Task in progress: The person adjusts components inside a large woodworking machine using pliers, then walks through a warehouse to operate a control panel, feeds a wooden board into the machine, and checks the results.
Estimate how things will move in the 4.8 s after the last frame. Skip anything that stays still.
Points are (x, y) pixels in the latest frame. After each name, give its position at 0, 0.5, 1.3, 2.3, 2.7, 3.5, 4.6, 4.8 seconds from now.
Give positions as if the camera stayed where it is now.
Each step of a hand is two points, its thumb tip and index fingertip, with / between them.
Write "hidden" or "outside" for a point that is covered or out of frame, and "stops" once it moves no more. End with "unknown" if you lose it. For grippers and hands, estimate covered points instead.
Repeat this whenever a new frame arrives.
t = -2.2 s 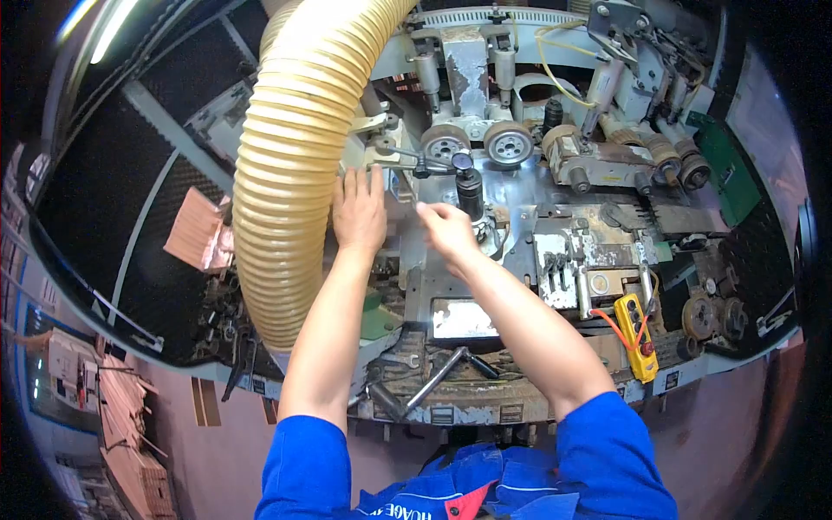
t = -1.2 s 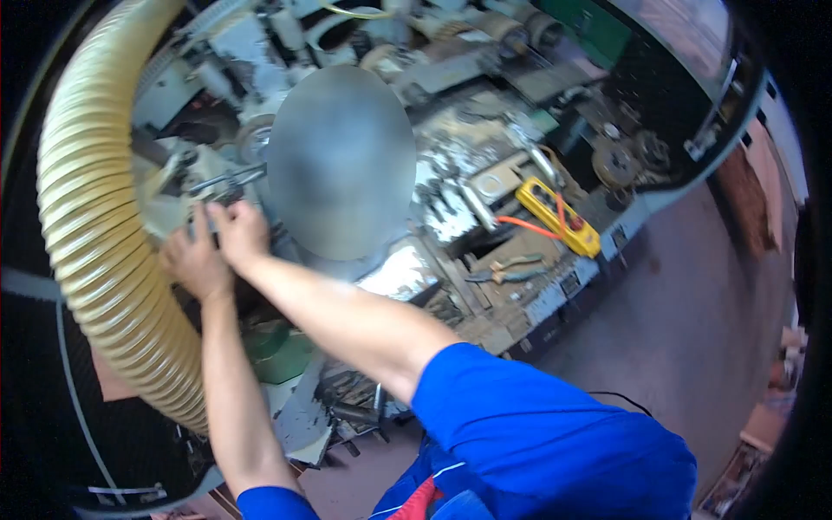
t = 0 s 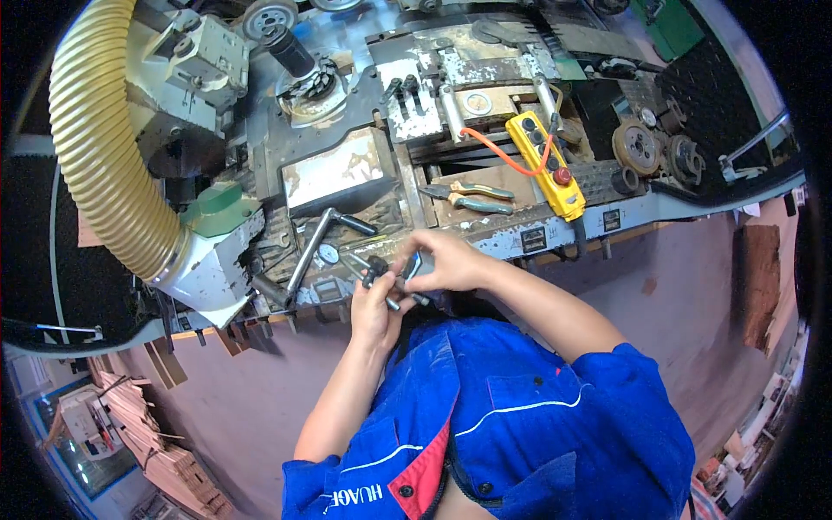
dial indicator on magnetic stand: (377, 269) (394, 236) (392, 148) (394, 152) (417, 235) (400, 185) (393, 166) (389, 162)
left hand: (392, 274)/(388, 261) (399, 229)/(407, 223) (386, 145)/(400, 140) (399, 147)/(387, 138) (416, 237)/(412, 222) (401, 185)/(396, 174) (341, 196)/(366, 210) (353, 184)/(378, 192)
right hand: (410, 287)/(410, 255) (436, 243)/(430, 199) (427, 143)/(403, 100) (424, 148)/(403, 114) (435, 245)/(432, 209) (427, 184)/(411, 146) (405, 189)/(413, 188) (404, 172)/(419, 167)

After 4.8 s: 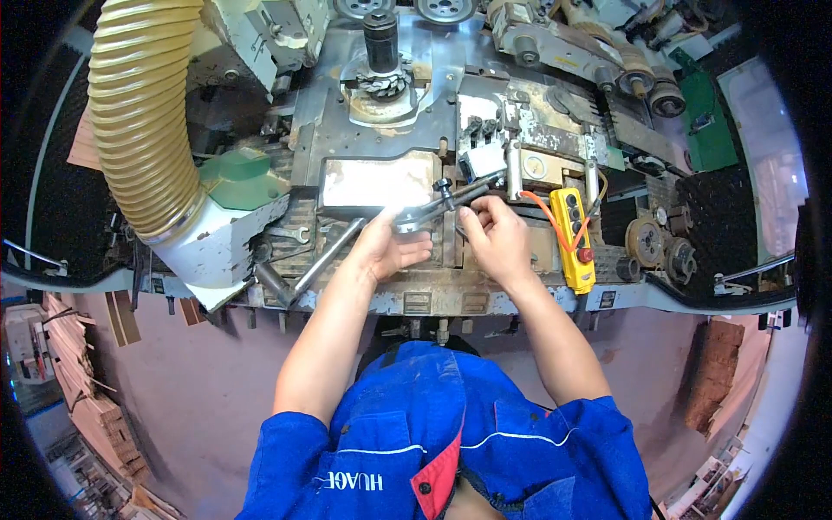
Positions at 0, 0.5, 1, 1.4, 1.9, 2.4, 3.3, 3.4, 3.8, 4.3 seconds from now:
dial indicator on magnetic stand: (447, 196) (442, 207) (433, 213) (435, 212) (451, 199) (454, 200) (434, 191) stops
left hand: (400, 203)/(417, 218) (416, 202)/(427, 206) (405, 207)/(418, 212) (407, 217)/(420, 219) (442, 227)/(442, 228) (433, 227)/(414, 226) (404, 213)/(387, 209) (402, 216)/(387, 208) (392, 202)/(395, 208) (384, 206)/(381, 212)
right hand: (464, 213)/(475, 212) (433, 187)/(452, 179) (437, 188)/(441, 183) (439, 187)/(450, 169) (464, 206)/(474, 201) (488, 179)/(457, 192) (474, 182)/(440, 176) (474, 182)/(439, 177) (481, 180)/(446, 179) (462, 184)/(449, 180)

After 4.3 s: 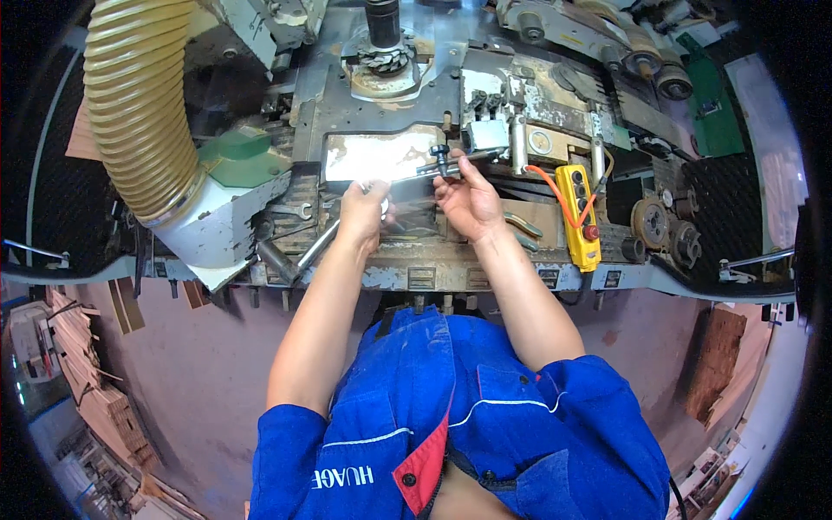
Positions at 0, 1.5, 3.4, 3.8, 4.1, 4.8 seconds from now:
dial indicator on magnetic stand: (439, 164) (430, 180) (444, 183) (442, 180) (443, 171) (460, 163)
left hand: (388, 180)/(384, 186) (407, 195)/(406, 200) (392, 232)/(380, 202) (387, 229)/(374, 202) (401, 186)/(390, 160) (452, 150)/(444, 146)
right hand: (466, 157)/(453, 153) (439, 151)/(438, 141) (414, 216)/(416, 218) (394, 193)/(386, 193) (391, 198)/(384, 207) (472, 174)/(500, 152)

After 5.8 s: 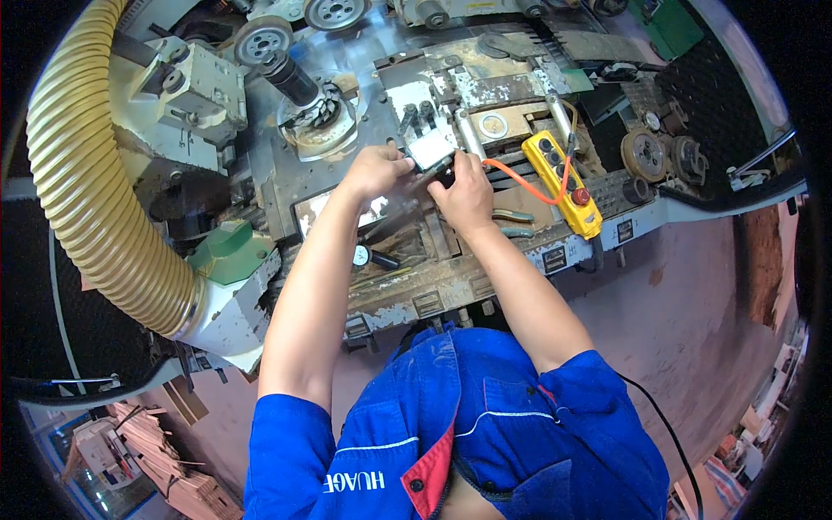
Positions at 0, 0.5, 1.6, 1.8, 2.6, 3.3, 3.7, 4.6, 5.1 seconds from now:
dial indicator on magnetic stand: (413, 185) (398, 200) (439, 199) (430, 210) (422, 216) (412, 233) (411, 231) (412, 228) (422, 212)
green and yellow handled pliers: (507, 221) (507, 221) (417, 244) (385, 211) (344, 207) (339, 233) (339, 231) (341, 231) (336, 241)
left hand: (410, 166)/(409, 171) (345, 212)/(339, 205) (392, 272)/(371, 234) (388, 270)/(367, 232) (392, 270)/(371, 235) (392, 267)/(377, 235) (392, 264)/(374, 230) (391, 259)/(379, 230) (395, 256)/(383, 228)
right hand: (436, 180)/(454, 155) (458, 216)/(473, 191) (460, 265)/(428, 237) (426, 213)/(398, 197) (359, 203)/(357, 186) (348, 224)/(341, 205) (347, 226)/(347, 207) (350, 221)/(340, 203) (340, 223)/(332, 211)

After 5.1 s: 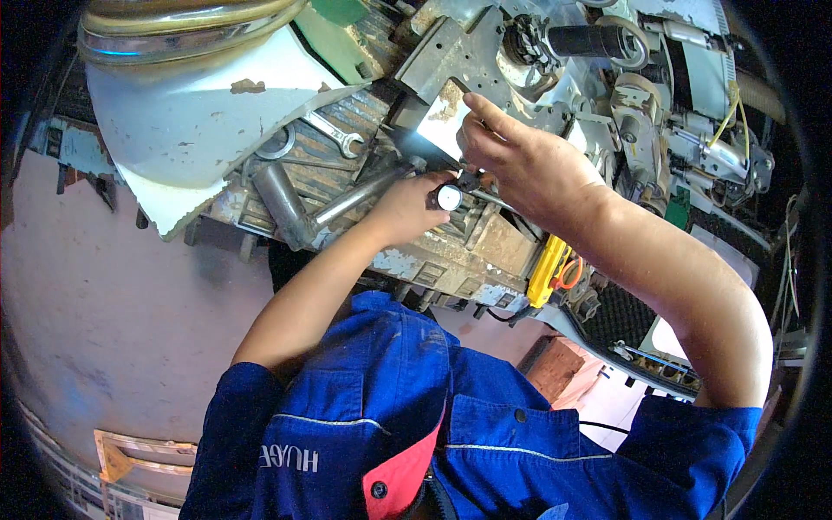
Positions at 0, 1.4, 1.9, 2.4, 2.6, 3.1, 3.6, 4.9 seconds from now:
dial indicator on magnetic stand: (478, 195) (504, 202) (492, 194) (489, 189) (490, 190) (489, 187) (495, 189) (497, 193)
green and yellow handled pliers: (468, 172) (486, 278) (467, 284) (466, 280) (467, 271) (469, 259) (475, 237) hidden
left hand: (448, 214)/(451, 177) (444, 168)/(449, 174) (437, 165)/(438, 170) (433, 163)/(437, 170) (437, 163)/(439, 170) (436, 157)/(436, 162) (425, 173)/(432, 184) (438, 161)/(440, 167)
right hand: (516, 182)/(508, 156) (489, 312)/(492, 280) (461, 315)/(468, 286) (457, 311)/(467, 283) (455, 303)/(468, 276) (455, 288)/(472, 266) (453, 263)/(475, 244) (504, 209)/(488, 206)

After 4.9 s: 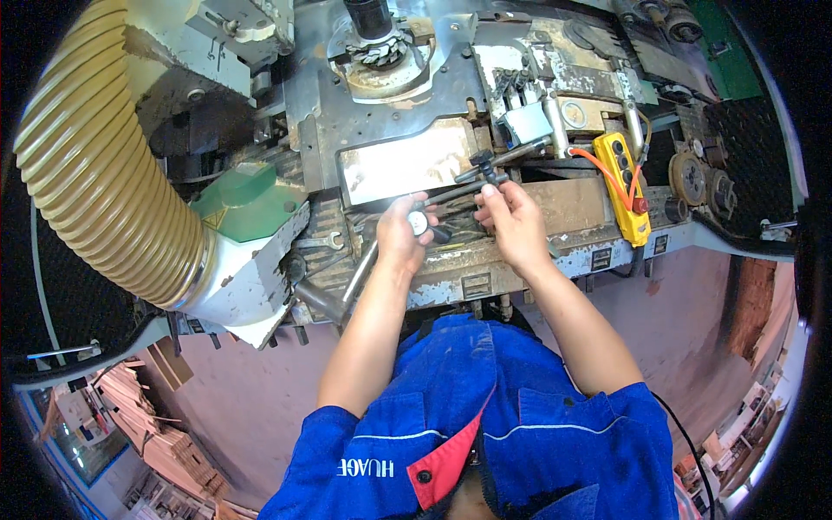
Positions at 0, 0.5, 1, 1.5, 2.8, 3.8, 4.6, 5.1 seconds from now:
dial indicator on magnetic stand: (481, 175) (479, 175) (478, 178) (471, 183) (484, 174) (476, 172) (471, 174) (464, 171)
left hand: (411, 196)/(423, 195) (409, 197)/(423, 195) (409, 199)/(421, 196) (410, 199)/(422, 196) (421, 237)/(430, 239) (400, 206)/(414, 204) (400, 199)/(413, 198) (395, 197)/(407, 198)
right hand: (484, 190)/(481, 194) (492, 189)/(491, 200) (483, 160)/(478, 153) (476, 159)/(479, 152) (550, 248)/(552, 240) (536, 252)/(539, 244) (537, 227)/(540, 221) (519, 269)/(525, 253)

